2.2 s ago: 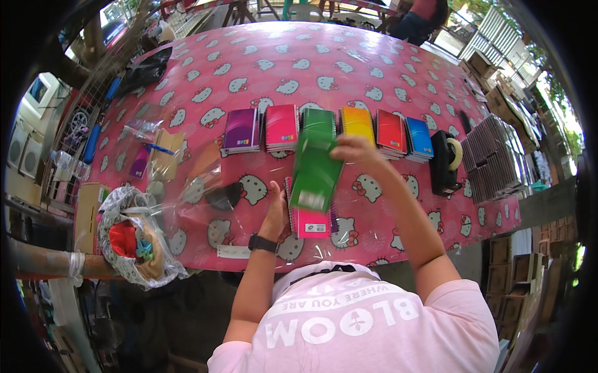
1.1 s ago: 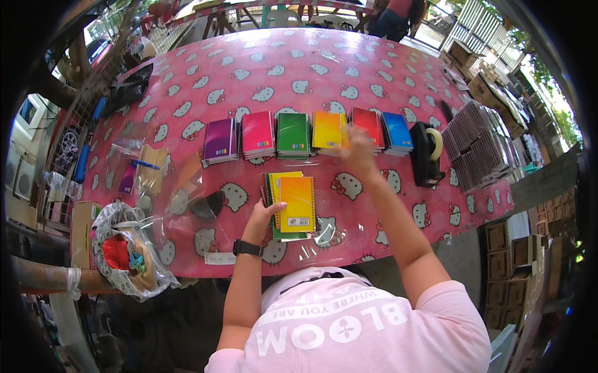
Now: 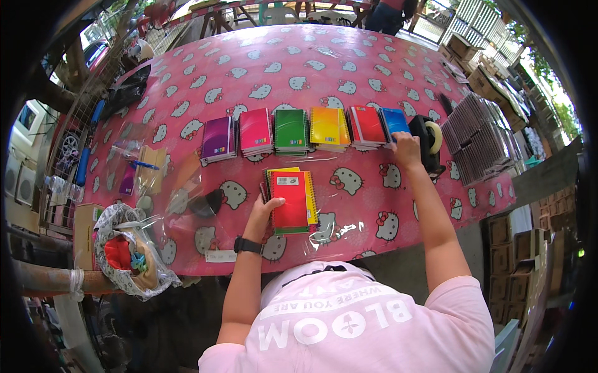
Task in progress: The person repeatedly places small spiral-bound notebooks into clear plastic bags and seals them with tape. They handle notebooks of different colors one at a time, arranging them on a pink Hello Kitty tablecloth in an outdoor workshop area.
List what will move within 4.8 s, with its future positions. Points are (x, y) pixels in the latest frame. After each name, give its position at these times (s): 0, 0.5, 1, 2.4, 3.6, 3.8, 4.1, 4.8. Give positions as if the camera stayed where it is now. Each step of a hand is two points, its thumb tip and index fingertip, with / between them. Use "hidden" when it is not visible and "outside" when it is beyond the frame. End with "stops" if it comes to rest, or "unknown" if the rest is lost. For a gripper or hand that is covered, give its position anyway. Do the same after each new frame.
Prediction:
stack of small spiral notebooks: (291, 200) (287, 199) (289, 202) (331, 195) (330, 193) (330, 193) (331, 196) (341, 197)
clear plastic wrapper: (332, 224) (332, 224) (332, 224) (355, 205) (336, 197) stops
blue spiral notebook: (395, 124) (286, 197) (291, 202) hidden hidden hidden hidden hidden
left hand: (281, 198)/(280, 189) (277, 197)/(270, 189) (282, 210)/(273, 190) (331, 189)/(317, 194) (335, 202)/(304, 189) (334, 202)/(304, 191) (326, 203)/(302, 190) (325, 213)/(321, 196)
right hand: (391, 141)/(394, 131) (311, 210)/(316, 200) (359, 225)/(368, 198) (373, 200)/(380, 195) (341, 193)/(349, 178) (341, 194)/(349, 177) (331, 199)/(334, 174) (321, 194)/(329, 188)

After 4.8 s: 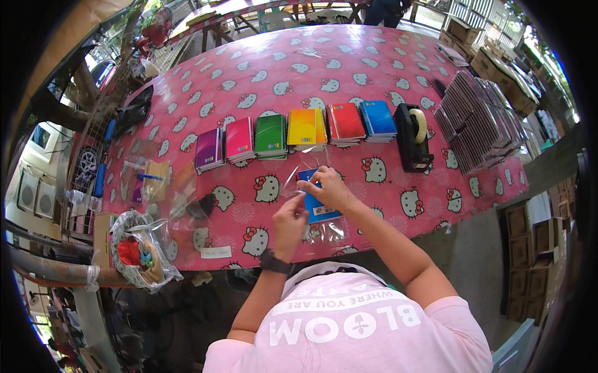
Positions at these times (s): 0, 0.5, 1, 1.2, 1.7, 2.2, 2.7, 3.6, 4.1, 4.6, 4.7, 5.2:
stack of small spiral notebooks: (320, 195) (318, 195) (319, 197) (321, 199) (322, 201) (318, 197) (319, 196) (320, 194) (332, 189) (333, 202) stops
clear plastic wrapper: (318, 195) (315, 195) (319, 196) (320, 198) (322, 202) (318, 199) (319, 197) (320, 195) (331, 186) (331, 198) stops
left hand: (304, 212)/(300, 196) (283, 185)/(278, 187) (274, 178)/(270, 166) (306, 202)/(300, 183) (316, 205)/(310, 179) (322, 204)/(318, 177) unknown
right hand: (299, 193)/(310, 187) (306, 198)/(311, 194) (314, 196)/(314, 196) (325, 208)/(314, 203) (318, 217)/(316, 171) (345, 204)/(363, 161) (428, 162)/(436, 155) (348, 206)/(346, 190) (339, 210)/(347, 165) (359, 219)/(357, 190) (372, 222)/(356, 208) (358, 235)/(330, 223)

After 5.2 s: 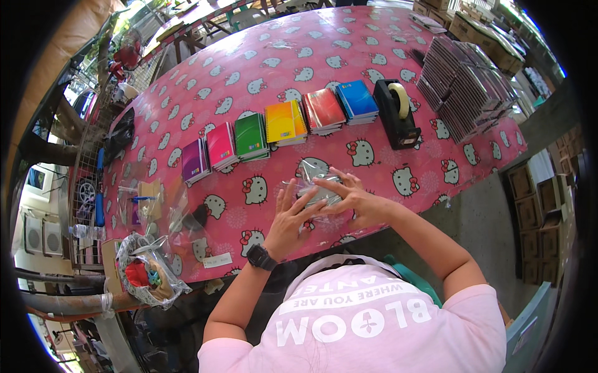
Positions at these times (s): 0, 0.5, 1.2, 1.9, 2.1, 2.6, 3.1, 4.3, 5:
left hand: (305, 227)/(325, 202) (306, 225)/(328, 202) (307, 228)/(328, 202) (289, 161)/(289, 150) (310, 192)/(308, 176) (312, 193)/(312, 178) (310, 221)/(312, 182) (313, 195)/(290, 169) (335, 232)/(326, 200)
right hand: (352, 223)/(320, 216) (411, 126)/(413, 128) (331, 173)/(336, 177) (321, 184)/(320, 177) (323, 175)/(319, 160) (321, 190)/(309, 176) (355, 212)/(328, 197) (314, 195)/(326, 187) (410, 122)/(411, 122)

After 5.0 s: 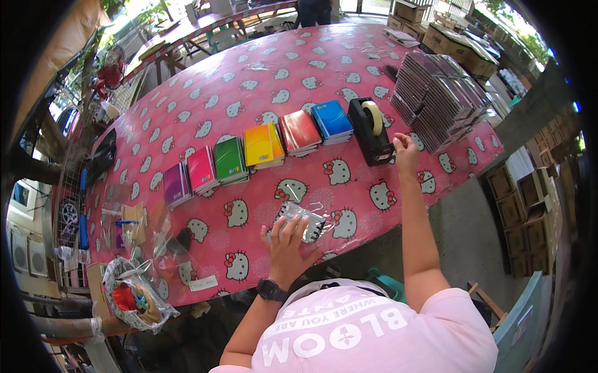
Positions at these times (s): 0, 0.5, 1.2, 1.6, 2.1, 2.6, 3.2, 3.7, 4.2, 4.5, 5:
stack of small spiral notebooks: (303, 224) (304, 221) (306, 219) (324, 213) (279, 211) (285, 221) (287, 211) (286, 207) (277, 216) (281, 216) (282, 217)
clear plastic wrapper: (303, 222) (304, 219) (306, 217) (324, 213) (278, 209) (284, 219) (285, 206) (288, 199) (277, 214) stops
left hand: (316, 250)/(304, 220) (316, 250)/(307, 218) (312, 252)/(301, 214) (306, 226)/(314, 190) (284, 235)/(235, 209) (294, 239)/(243, 218) (272, 183)/(261, 175) (285, 215)/(285, 210) (263, 240)/(265, 228) (267, 244)/(270, 222) (265, 192)/(262, 166)
right hand: (382, 138)/(383, 138) (385, 158)/(386, 163) (305, 210)/(319, 203) (338, 203)/(343, 208) (300, 212)/(285, 193) (306, 218)/(292, 195) (293, 178)/(300, 177) (309, 176)/(311, 180) (315, 235)/(294, 220) (320, 233)/(292, 223) (288, 196)/(287, 181)

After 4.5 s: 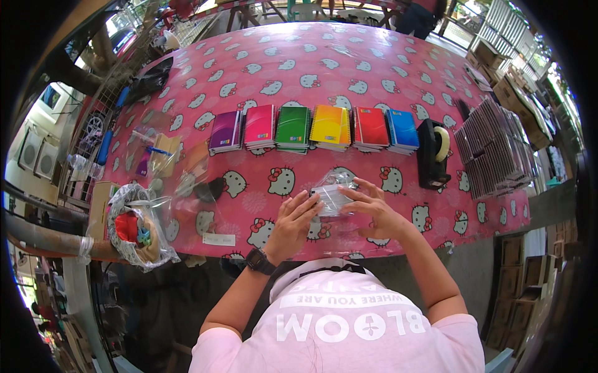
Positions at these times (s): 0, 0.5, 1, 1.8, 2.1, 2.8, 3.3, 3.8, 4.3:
left hand: (308, 222)/(321, 203) (332, 172)/(337, 145) (329, 180)/(336, 151) (319, 217)/(325, 209) (334, 174)/(348, 156) (317, 178)/(322, 165) (323, 174)/(330, 167) (319, 176)/(325, 153) (319, 170)/(321, 165)
right hand: (361, 231)/(341, 212) (351, 185)/(352, 170) (345, 168)/(344, 155) (360, 220)/(350, 202) (357, 222)/(348, 203) (352, 227)/(333, 210) (352, 232)/(333, 214) (351, 220)/(344, 199) (353, 229)/(342, 211)

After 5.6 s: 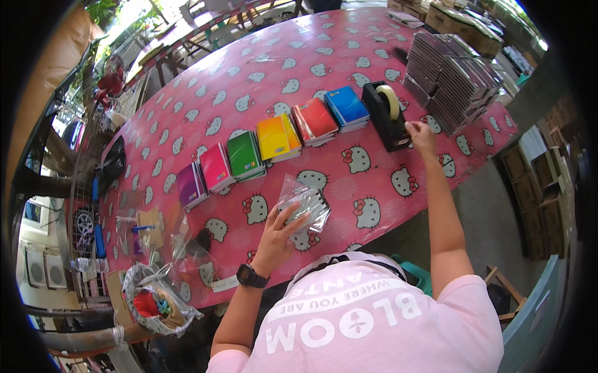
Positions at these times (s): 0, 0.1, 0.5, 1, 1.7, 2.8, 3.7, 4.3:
stack of small spiral notebooks: (306, 211) (305, 213) (310, 211) (306, 208) (304, 211) (300, 211) (301, 221) (303, 216)
clear plastic wrapper: (304, 205) (303, 207) (308, 206) (304, 204) (303, 208) (300, 210) (301, 221) (303, 215)
left hand: (287, 239)/(309, 215) (286, 241)/(308, 218) (291, 241)/(312, 217) (298, 248)/(309, 217) (291, 206)/(288, 195) (301, 225)/(297, 206) (322, 249)/(310, 216) (324, 245)/(314, 214)
right hand: (408, 123)/(410, 121) (401, 124)/(404, 125) (394, 153)/(393, 154) (316, 203)/(330, 184) (296, 192)/(294, 186) (301, 214)/(307, 207) (381, 125)/(380, 126) (402, 147)/(402, 151)

